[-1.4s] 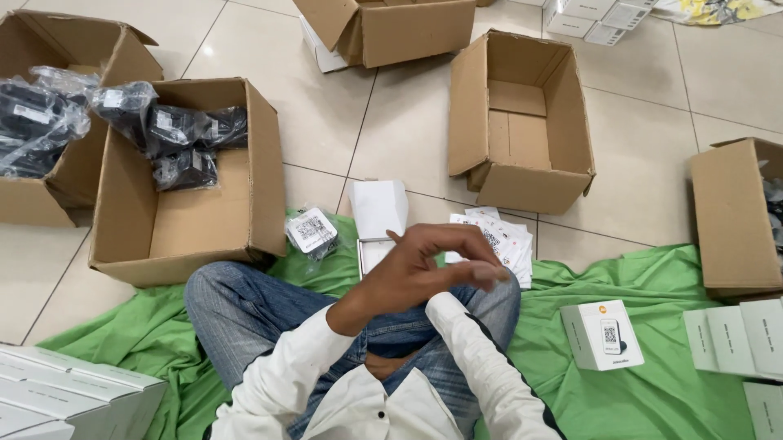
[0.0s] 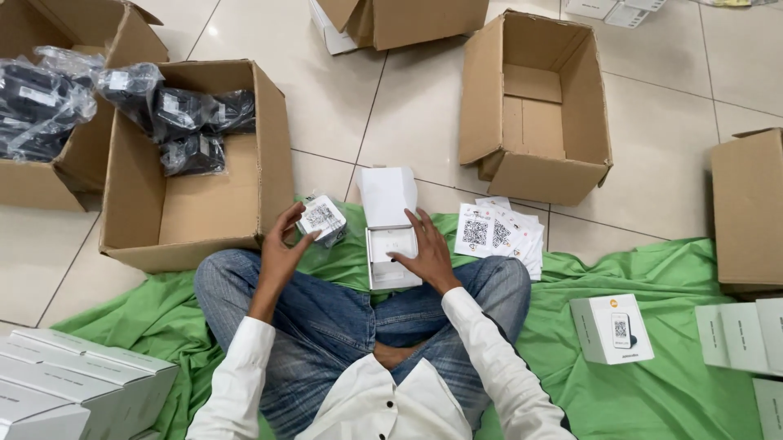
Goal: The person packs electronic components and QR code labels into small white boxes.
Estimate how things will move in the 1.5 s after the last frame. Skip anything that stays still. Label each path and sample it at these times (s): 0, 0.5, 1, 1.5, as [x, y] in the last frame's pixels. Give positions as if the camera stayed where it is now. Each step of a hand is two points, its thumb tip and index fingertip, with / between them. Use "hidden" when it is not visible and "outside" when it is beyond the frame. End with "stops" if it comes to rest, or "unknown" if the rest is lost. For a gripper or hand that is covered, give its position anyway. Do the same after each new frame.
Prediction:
plastic-wrapped QR code device: [321, 220] [320, 222] [307, 214] [425, 281]
left hand: [317, 233]/[302, 205] [329, 252]/[316, 214] [322, 240]/[294, 207] [411, 268]/[410, 254]
right hand: [390, 260]/[403, 209] [341, 250]/[328, 215] [321, 237]/[310, 208] [438, 268]/[440, 248]

